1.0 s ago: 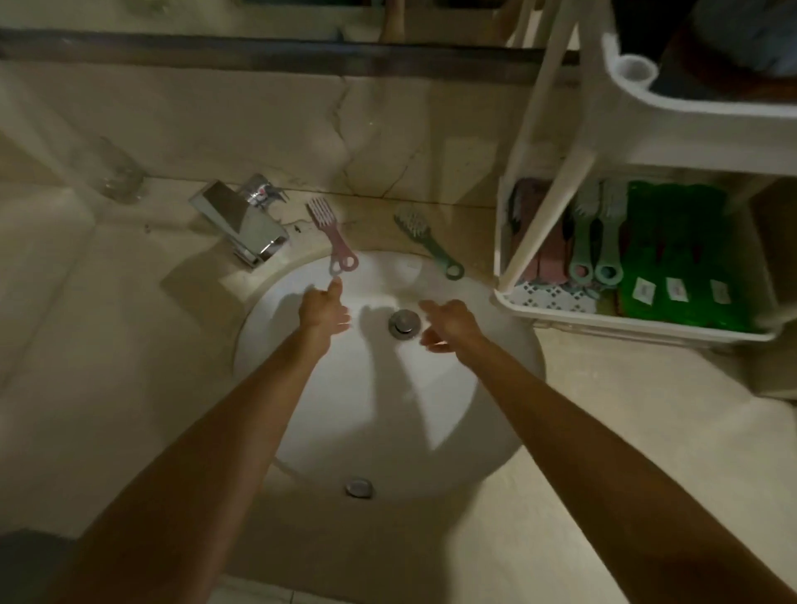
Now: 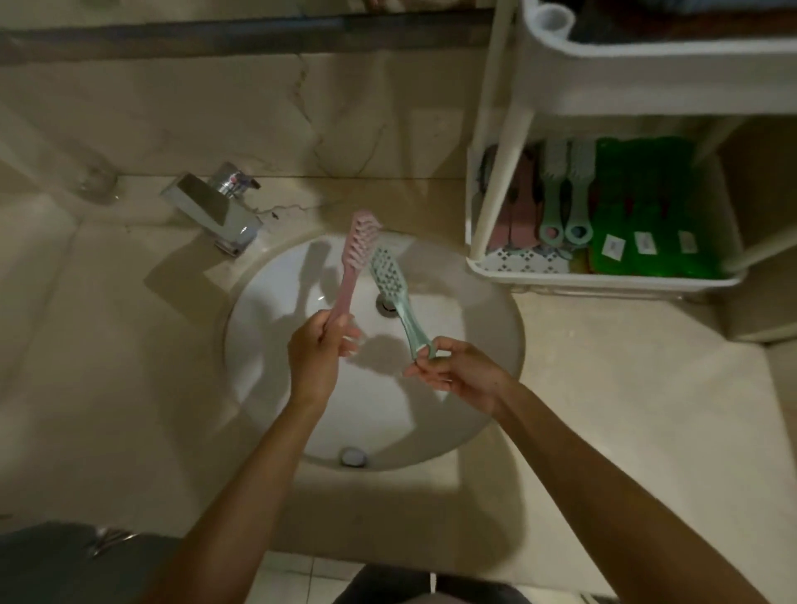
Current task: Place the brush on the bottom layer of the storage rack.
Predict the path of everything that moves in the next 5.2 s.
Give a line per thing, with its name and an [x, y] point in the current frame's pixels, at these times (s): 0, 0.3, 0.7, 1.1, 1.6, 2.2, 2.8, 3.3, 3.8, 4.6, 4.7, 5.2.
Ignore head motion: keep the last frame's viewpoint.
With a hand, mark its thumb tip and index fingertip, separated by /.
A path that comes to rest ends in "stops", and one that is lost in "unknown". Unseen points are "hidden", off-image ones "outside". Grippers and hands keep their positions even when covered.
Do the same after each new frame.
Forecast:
pink scrub brush: [352, 268] [435, 303] [522, 258] [525, 222] [513, 222] [512, 220] [540, 218] [511, 194] [504, 187] [498, 172] stops
pale green scrub brush: [401, 303] [494, 357] [624, 288] [593, 201] [582, 188] [598, 174] [598, 174] [598, 174] [563, 180] [552, 175] [551, 175] [540, 176]
left hand: [342, 313]/[355, 319] [406, 346]/[422, 358] [498, 302]/[526, 322] [520, 263]/[535, 276] [502, 266]/[522, 282] [498, 268]/[515, 285] [524, 249]/[539, 263] [513, 268]/[508, 240] [522, 254]/[499, 216] [512, 164]/[498, 179] [516, 150]/[503, 171] [493, 153]/[507, 171]
right hand: [415, 359]/[425, 354] [480, 414]/[491, 407] [560, 341]/[573, 337] [538, 247]/[541, 243] [526, 229]/[533, 227] [556, 228]/[541, 230] [539, 243]/[532, 253] [505, 210]/[518, 215] [533, 200]/[530, 216] [521, 189]/[541, 197] [519, 186]/[543, 192] [517, 188]/[531, 186]

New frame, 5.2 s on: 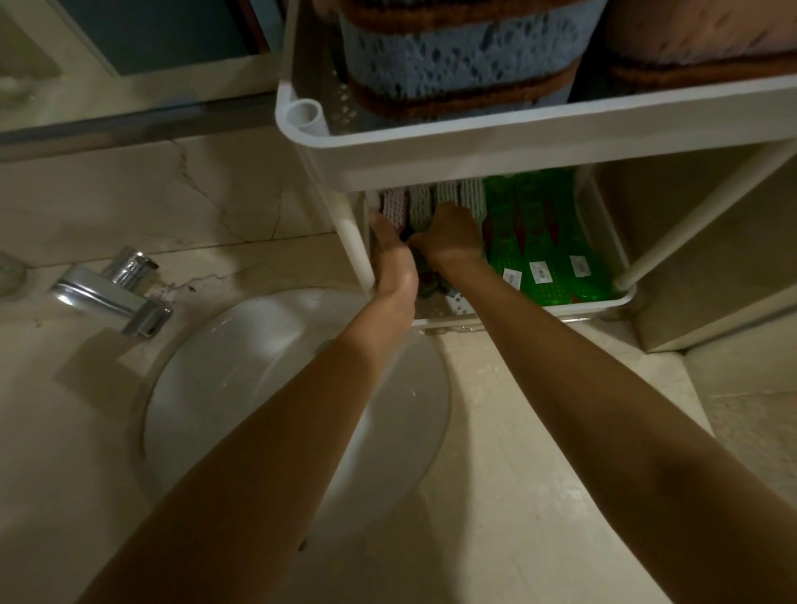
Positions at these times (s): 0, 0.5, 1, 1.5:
left hand: [375, 208]/[402, 218] [375, 204]/[409, 224] [403, 229]/[411, 241] [398, 229]/[404, 231]
right hand: [414, 234]/[430, 229] [434, 222]/[434, 232] [440, 269]/[459, 263] [425, 277]/[444, 260]

